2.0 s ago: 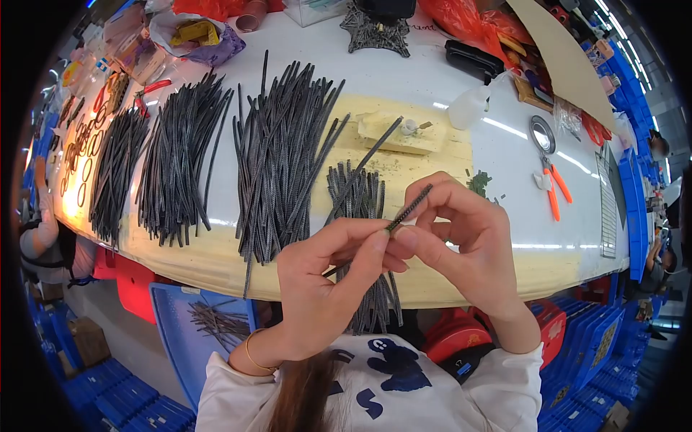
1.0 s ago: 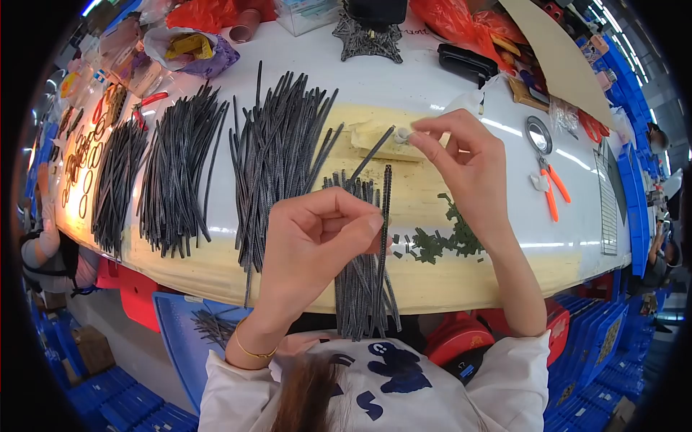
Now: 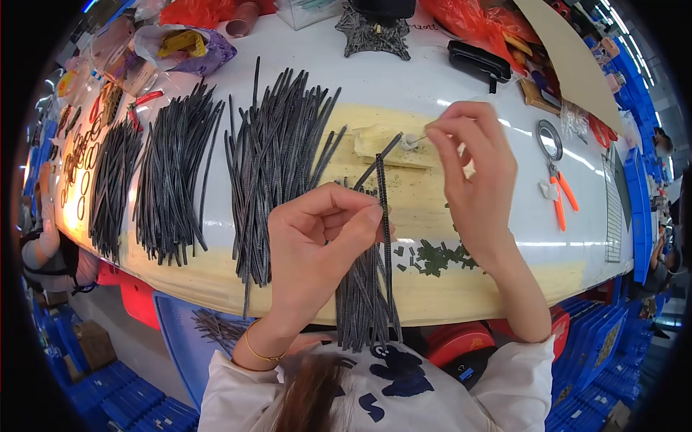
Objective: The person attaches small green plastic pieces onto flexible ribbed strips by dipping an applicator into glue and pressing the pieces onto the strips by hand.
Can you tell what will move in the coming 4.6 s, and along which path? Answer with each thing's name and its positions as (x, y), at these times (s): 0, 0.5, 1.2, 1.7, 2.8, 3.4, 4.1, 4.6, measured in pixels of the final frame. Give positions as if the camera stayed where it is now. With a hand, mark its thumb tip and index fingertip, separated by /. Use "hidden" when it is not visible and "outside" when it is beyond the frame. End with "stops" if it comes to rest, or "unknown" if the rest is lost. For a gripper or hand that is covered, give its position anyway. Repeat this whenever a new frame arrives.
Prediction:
thin glue applicator: (424, 137) (425, 204) (422, 146) stops
black ribbed strip: (387, 229) (383, 228) (380, 259) (388, 335) hidden hidden hidden hidden
black ribbed strip: (361, 180) (361, 180) (361, 180) (361, 180) (322, 254) (373, 264) (382, 265) (387, 262)
small green plastic piece: hidden hidden hidden hidden hidden (407, 272) (392, 263) (393, 260)
left hand: (376, 217)/(380, 210) (372, 217)/(378, 213) (363, 260)/(370, 246) (367, 329)/(372, 318) (339, 247)/(339, 217) (376, 279)/(384, 252) (382, 284)/(390, 262) (385, 284)/(392, 266)
right hand: (467, 132)/(465, 124) (461, 192)/(442, 188) (410, 245)/(400, 233) (401, 331)/(395, 320) (422, 266)/(419, 262) (419, 282)/(421, 276) (410, 268)/(412, 261) (411, 266)/(413, 259)

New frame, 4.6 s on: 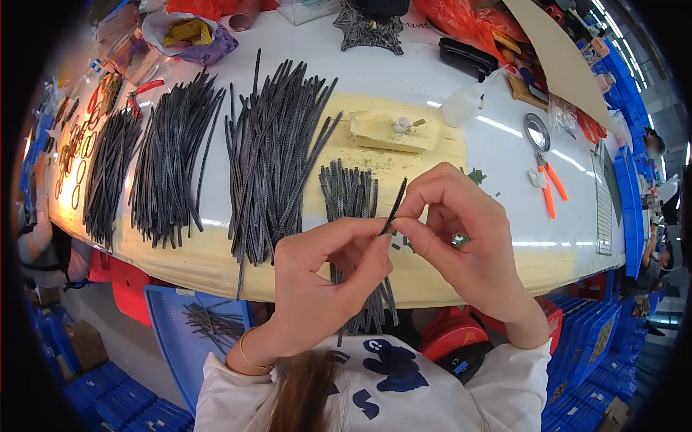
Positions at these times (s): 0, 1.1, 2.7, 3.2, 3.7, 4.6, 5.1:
thin glue applicator: (414, 124) (414, 124) (416, 159) (415, 163) (416, 122) stops
black ribbed strip: (383, 232) (388, 255) (377, 201) (376, 202) (347, 266) hidden hidden
black ribbed strip: (308, 167) (308, 167) (308, 167) (308, 167) (308, 167) (355, 225) (332, 219)
left hand: (382, 251)/(388, 234) (376, 246)/(381, 242) (364, 185)/(372, 182) (361, 183)/(369, 181) (338, 240)/(345, 241) (347, 236)/(343, 218) (355, 213)/(357, 200)
right hand: (406, 233)/(408, 224) (408, 240)/(409, 229) (436, 150)/(425, 148) (436, 154)/(423, 152) (431, 135)/(433, 105) (386, 194)/(373, 187) (410, 230)/(408, 225)

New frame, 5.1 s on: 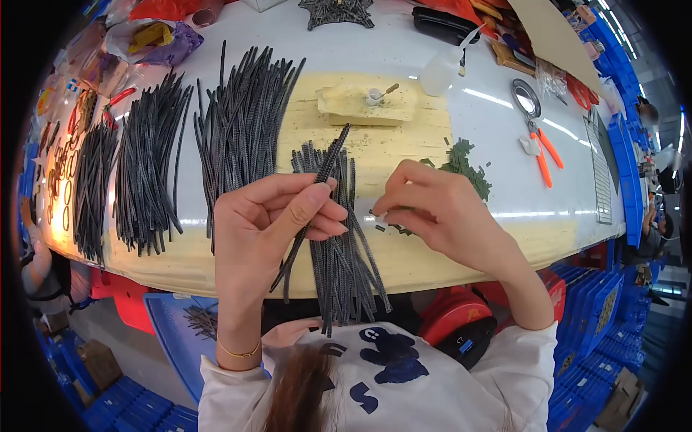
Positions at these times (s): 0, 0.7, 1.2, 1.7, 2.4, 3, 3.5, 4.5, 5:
thin glue applicator: (387, 92) (387, 92) (387, 92) (387, 92) (387, 92) (392, 86) (376, 125) (407, 94) (385, 95)
black ribbed strip: (311, 205) (343, 205) (348, 201) (345, 197) (362, 225) (354, 193) (353, 193) (349, 189) (352, 197)
small green plastic piece: hidden (375, 195) (356, 187) (344, 190) (358, 195) hidden hidden hidden (344, 172)
left hand: (325, 196)/(327, 182) (343, 203)/(344, 191) (347, 210)/(345, 190) (336, 205)/(338, 189) (344, 212)/(350, 203) (330, 163)/(331, 156) (330, 166)/(331, 158) (323, 161)/(324, 153) (334, 196)/(332, 181)
right hand: (392, 210)/(389, 205) (381, 209)/(383, 200) (372, 193)/(376, 186) (358, 191)/(363, 182) (383, 179)/(380, 170) (399, 93)/(397, 93) (409, 106)/(395, 95) (395, 101)/(393, 86) (366, 188)/(360, 175)

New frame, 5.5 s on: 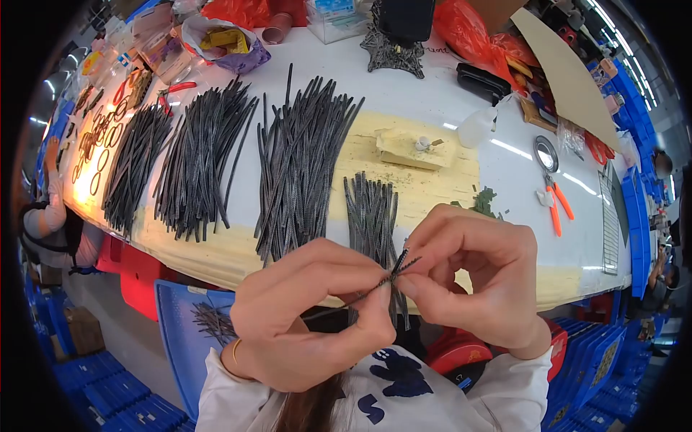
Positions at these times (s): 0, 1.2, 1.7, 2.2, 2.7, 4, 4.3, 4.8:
black ribbed strip: hidden (346, 216) (366, 226) (373, 223) (376, 224) (406, 233) (404, 231) (395, 229)
small green plastic piece: hidden hidden hidden hidden (426, 255) (409, 229) (407, 227) (400, 226)
left hand: (375, 289)/(380, 275) (349, 222)/(360, 214) (374, 229)/(378, 211) (380, 232)/(380, 215) (380, 230)/(381, 210) (407, 244)/(408, 231) unknown
right hand: (406, 280)/(411, 271) (421, 221)/(418, 212) (432, 252)/(433, 248) (440, 255)/(442, 251) (443, 253)/(440, 248) (418, 230)/(422, 223) (417, 229)/(422, 221) (407, 233)/(413, 224)

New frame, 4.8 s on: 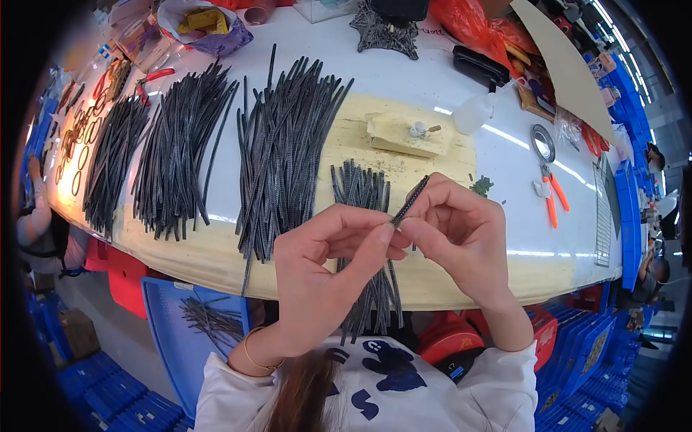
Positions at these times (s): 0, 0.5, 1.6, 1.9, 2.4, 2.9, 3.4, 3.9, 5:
thin glue applicator: hidden hidden (431, 125) (437, 154) (440, 151) (430, 168) (442, 117) (433, 129) (433, 129)
black ribbed strip: (390, 227) (403, 235) (392, 203) (390, 198) (390, 198) (389, 195) (395, 198) (398, 222) hidden
small green plastic piece: (396, 224) (406, 232) hidden hidden hidden hidden hidden (397, 203) hidden
left hand: (388, 238)/(391, 228) (390, 241)/(397, 231) (381, 196)/(386, 187) (379, 190)/(383, 183) (378, 189)/(381, 184) (377, 184)/(383, 177) (381, 187)/(387, 180) (384, 218)/(391, 207) (343, 230)/(344, 223)
right hand: (403, 231)/(410, 221) (416, 240)/(420, 230) (439, 132)/(436, 124) (454, 144)/(448, 134) (462, 140)/(450, 133) (455, 157)/(440, 149) (465, 116)/(463, 108) (412, 212)/(405, 198) (402, 229)/(395, 218)

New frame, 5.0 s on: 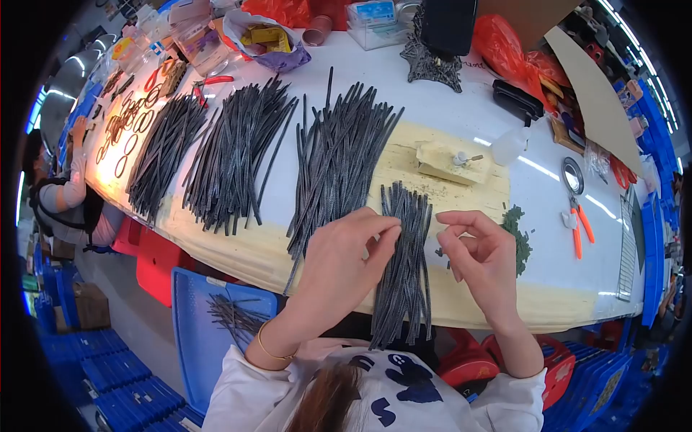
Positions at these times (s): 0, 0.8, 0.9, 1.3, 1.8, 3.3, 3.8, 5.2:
black ribbed strip: hidden (314, 212) (314, 210) (374, 242) (432, 258) (437, 256) (432, 259) (442, 275)
small green plastic piece: hidden hidden hidden (448, 267) (448, 248) (441, 254) (437, 258) (446, 266)
left hand: (390, 241)/(392, 236) (319, 184)/(318, 187) (316, 187)/(315, 186) (377, 254)/(379, 229) (432, 274)/(440, 249) (431, 269)/(438, 250) (427, 271)/(432, 262) (430, 276)/(433, 271)
right hand: (442, 245)/(436, 235) (459, 270)/(461, 265) (457, 271)/(458, 267) (457, 274)/(461, 269) (449, 253)/(454, 245) (441, 251)/(449, 238) (440, 259)/(444, 246) (453, 276)/(456, 268)

